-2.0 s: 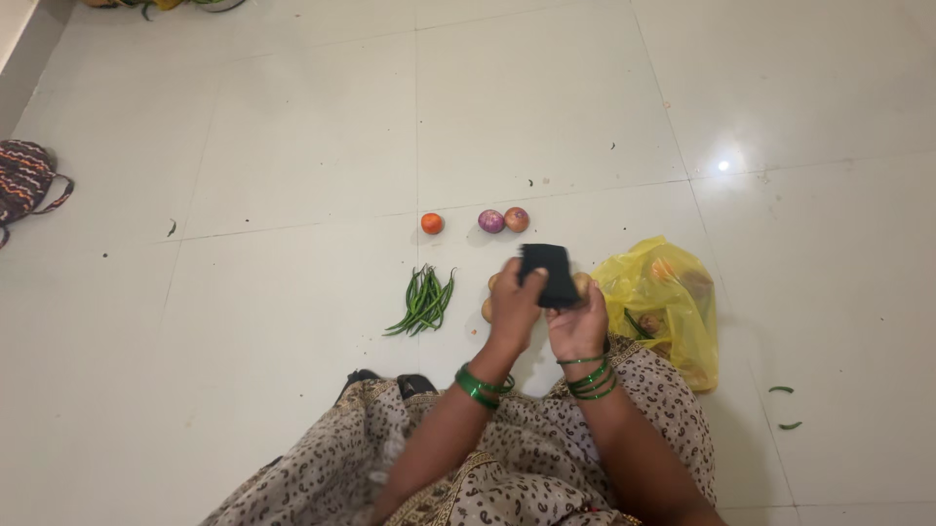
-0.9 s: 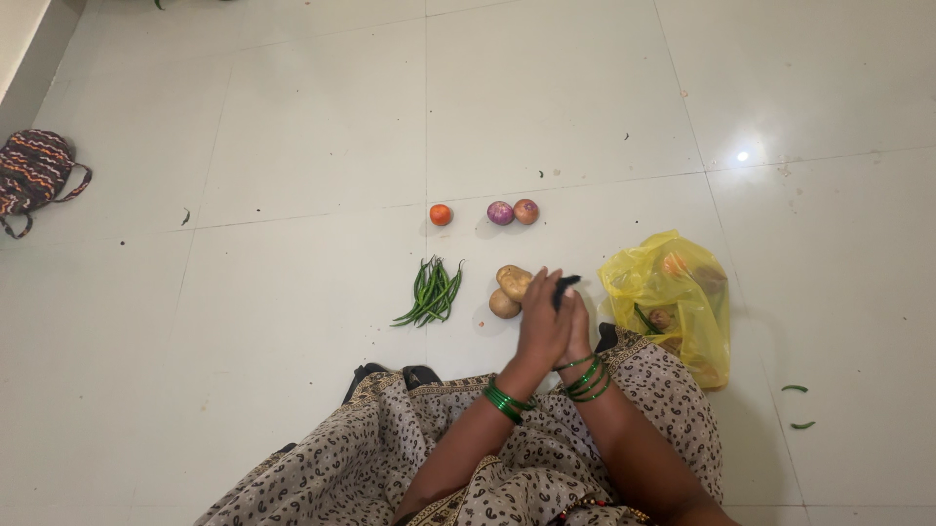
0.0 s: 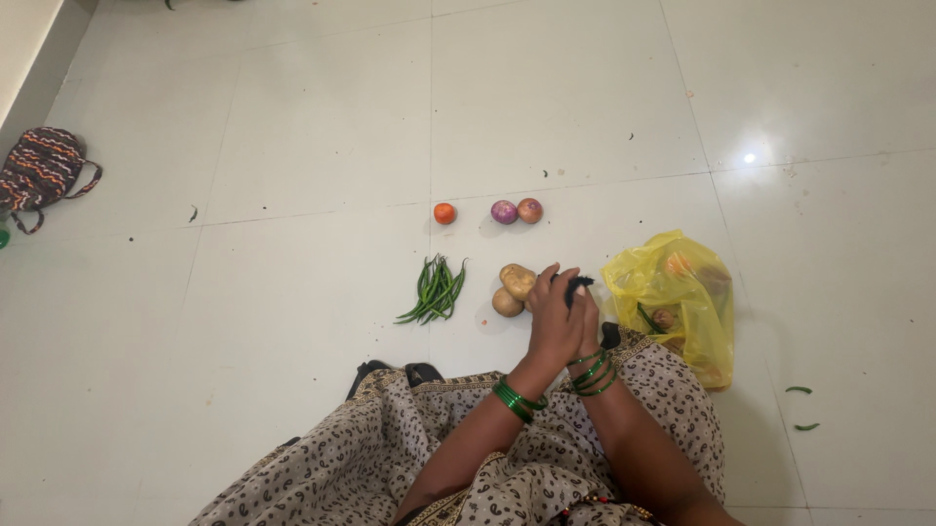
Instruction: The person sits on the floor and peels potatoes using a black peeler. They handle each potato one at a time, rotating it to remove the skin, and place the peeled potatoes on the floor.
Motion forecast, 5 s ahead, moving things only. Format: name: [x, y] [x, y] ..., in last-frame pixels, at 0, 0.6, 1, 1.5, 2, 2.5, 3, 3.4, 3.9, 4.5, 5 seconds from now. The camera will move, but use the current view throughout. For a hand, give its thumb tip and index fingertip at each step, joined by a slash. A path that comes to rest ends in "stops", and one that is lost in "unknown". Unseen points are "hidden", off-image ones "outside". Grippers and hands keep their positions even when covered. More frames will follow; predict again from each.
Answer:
black scouring pad: [576, 286] [547, 274] [577, 290] [587, 298] [583, 293] [582, 291] [595, 303] [594, 303] [581, 290] [590, 298] [585, 309]
left hand: [580, 296]/[574, 272] [552, 275]/[546, 267] [579, 302]/[568, 277] [593, 313]/[569, 274] [586, 307]/[562, 275] [579, 303]/[564, 270] [603, 328]/[588, 290] [590, 320]/[577, 284] [581, 298]/[565, 277] [592, 313]/[577, 284] [603, 342]/[597, 299]
right hand: [578, 283]/[552, 281] [572, 279]/[551, 277] [594, 278]/[582, 285] [596, 280]/[573, 282] [598, 278]/[584, 274] [601, 281]/[588, 283] [618, 281]/[607, 289] [596, 281]/[588, 290] [590, 283]/[582, 288] [596, 278]/[585, 288] [603, 283]/[595, 293]

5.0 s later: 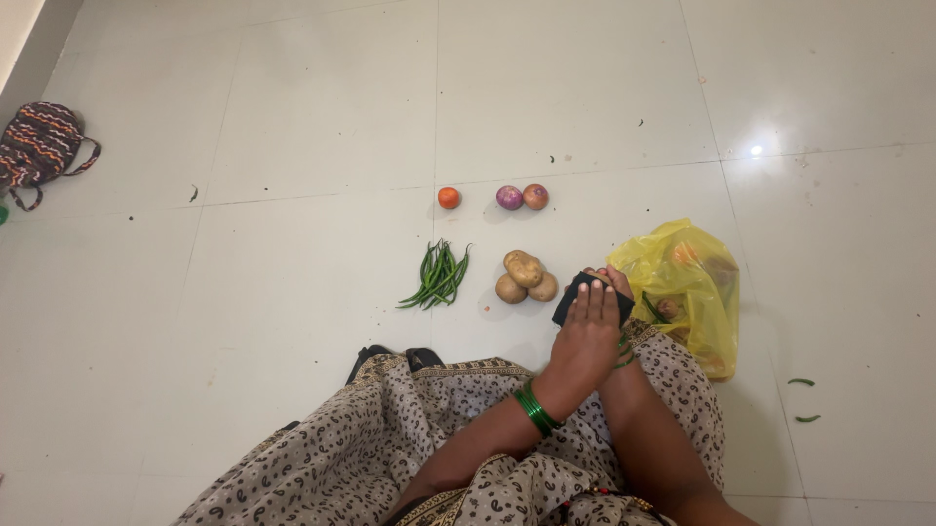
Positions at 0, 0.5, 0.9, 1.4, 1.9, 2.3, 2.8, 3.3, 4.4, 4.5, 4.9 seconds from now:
black scouring pad: [592, 297] [588, 294] [603, 290] [600, 283] [600, 283] [591, 291] [605, 293] [599, 282] [595, 284] [591, 279] [576, 268]
left hand: [610, 331]/[605, 287] [612, 327]/[601, 283] [602, 303]/[590, 273] [591, 294]/[588, 269] [600, 299]/[590, 268] [607, 337]/[602, 284] [594, 309]/[595, 275] [598, 291]/[590, 264] [584, 304]/[584, 270] [574, 298]/[577, 263] [564, 286]/[565, 250]
right hand: [612, 272]/[603, 282] [605, 268]/[596, 282] [601, 269]/[588, 280] [602, 269]/[583, 275] [605, 269]/[584, 276] [608, 267]/[596, 280] [604, 267]/[587, 276] [608, 268]/[592, 274] [599, 272]/[574, 270] [595, 274]/[569, 265] [587, 271]/[568, 259]

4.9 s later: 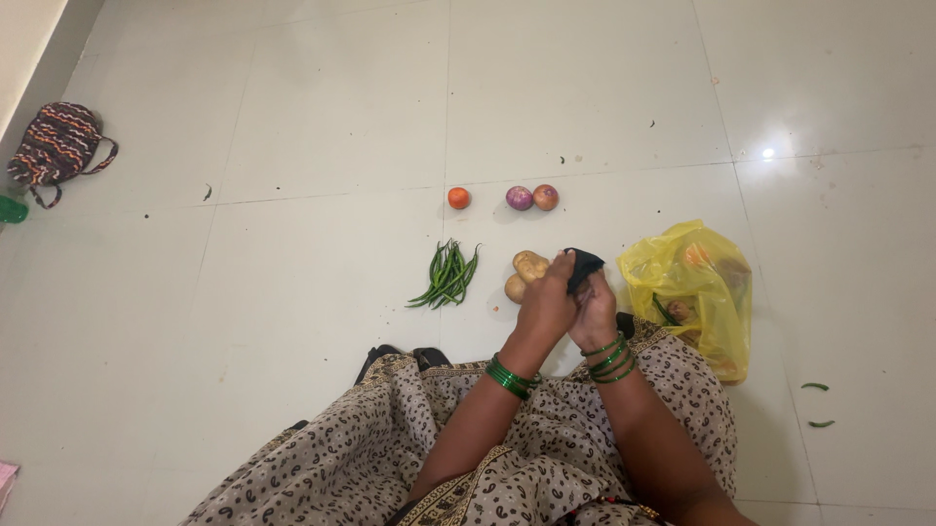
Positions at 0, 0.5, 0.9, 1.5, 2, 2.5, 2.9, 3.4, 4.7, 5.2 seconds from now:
black scouring pad: [584, 266] [579, 265] [579, 264] [607, 276] [587, 260] [557, 245] [574, 245] [544, 240] [540, 243] [567, 249]
brown potato: hidden [583, 280] [577, 288] hidden hidden [573, 259] [578, 266] [556, 257] [545, 262] hidden
left hand: [570, 284]/[572, 248] [563, 282]/[567, 249] [569, 280]/[571, 248] [602, 300]/[602, 265] [576, 285]/[578, 247] [557, 255]/[561, 236] [572, 266]/[571, 235] [549, 247]/[541, 229] [529, 266]/[530, 228] [558, 281]/[556, 242]
right hand: [594, 269]/[574, 257] [598, 266]/[573, 262] [587, 268]/[558, 265] [599, 282]/[580, 267] [595, 273]/[571, 264] [566, 271]/[574, 255] [567, 269]/[576, 254] [556, 276]/[558, 241] [538, 281]/[542, 246] [562, 265]/[571, 232]

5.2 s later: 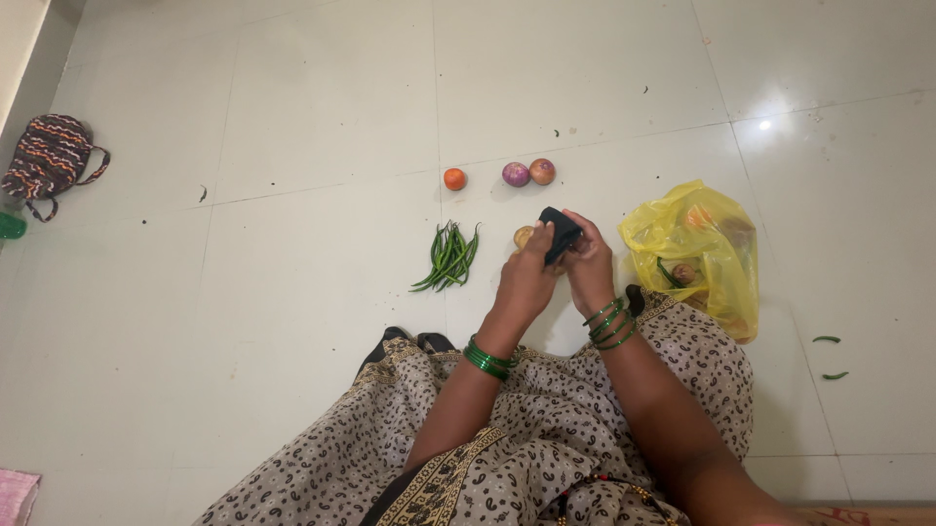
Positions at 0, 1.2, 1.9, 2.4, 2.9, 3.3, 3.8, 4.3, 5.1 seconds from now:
black scouring pad: [560, 231] [564, 229] [549, 230] [534, 221] [554, 222] [524, 219] [529, 220] [536, 220] [551, 217]
brown potato: hidden hidden hidden [553, 220] [542, 232] [533, 242] [548, 223] [555, 220] hidden
left hand: [553, 264]/[549, 224] [550, 259]/[552, 215] [542, 251]/[532, 211] [542, 231]/[542, 220] [553, 254]/[544, 213] [523, 236]/[516, 212] [533, 232]/[535, 214] [538, 235]/[538, 216] [550, 238]/[546, 211]
right hand: [556, 247]/[564, 212] [555, 243]/[564, 212] [537, 260]/[542, 238] [549, 236]/[555, 208] [558, 235]/[558, 209] [529, 258]/[530, 227] [544, 240]/[551, 211] [548, 237]/[556, 200] [557, 227]/[559, 205]

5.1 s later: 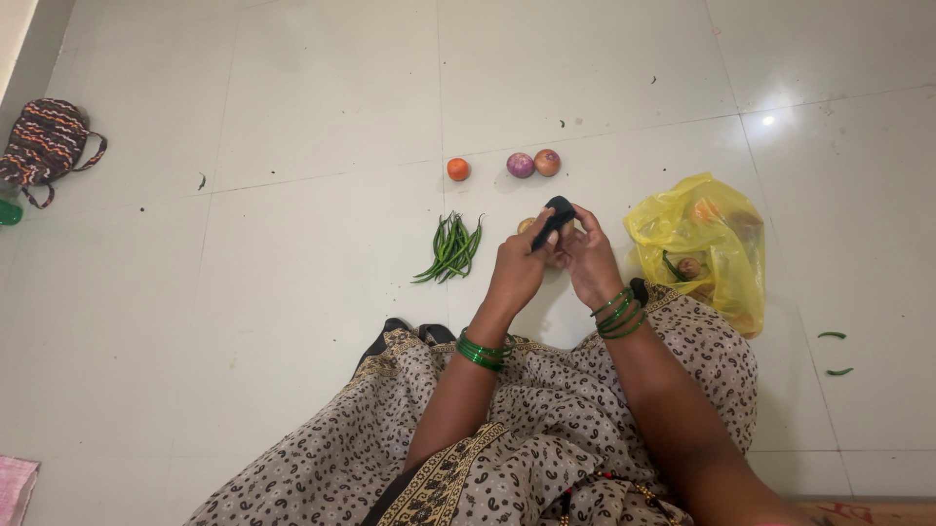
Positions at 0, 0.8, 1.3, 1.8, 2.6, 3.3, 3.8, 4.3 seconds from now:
black scouring pad: [556, 216] [517, 213] [544, 219] [557, 225] [550, 220] [559, 235] [515, 213] [515, 208]
brown potato: hidden [532, 241] [561, 221] [571, 212] [560, 234] [578, 218] [574, 215] [531, 239]
left hand: [554, 237]/[551, 210] [516, 222]/[511, 202] [550, 239]/[538, 210] [562, 241]/[552, 212] [549, 242]/[542, 200] [564, 241]/[570, 247] [519, 221]/[526, 217] [518, 217]/[524, 207]
right hand: [561, 226]/[564, 204] [533, 256]/[532, 224] [559, 230]/[558, 211] [574, 222]/[574, 209] [548, 251]/[553, 210] [571, 227]/[582, 206] [580, 218]/[581, 202] [520, 260]/[529, 219]

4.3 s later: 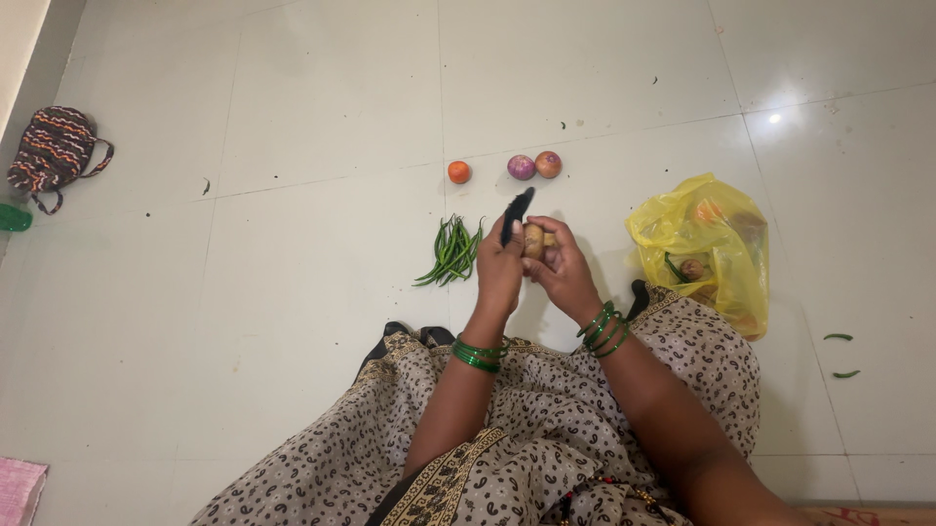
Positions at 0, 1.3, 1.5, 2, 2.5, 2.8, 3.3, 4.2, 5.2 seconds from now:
black scouring pad: [516, 210] [532, 213] [537, 213] [547, 215] [558, 216] [562, 215] [565, 216] [547, 216] [567, 219]
brown potato: [532, 241] [549, 226] [551, 225] [558, 227] hidden hidden hidden [564, 218] [582, 217]
left hand: [519, 220]/[526, 209] [536, 226]/[533, 208] [540, 227]/[529, 201] [549, 235]/[540, 204] [559, 237]/[553, 206] [562, 238]/[556, 205] [562, 239]/[559, 206] [555, 239]/[541, 214] [570, 241]/[559, 208]
right hand: [522, 262]/[530, 221] [560, 231]/[556, 207] [559, 231]/[556, 206] [557, 236]/[563, 208] [557, 236]/[565, 214] [561, 242]/[564, 215] [565, 229]/[554, 223] [573, 220]/[558, 212] [582, 218]/[575, 212]

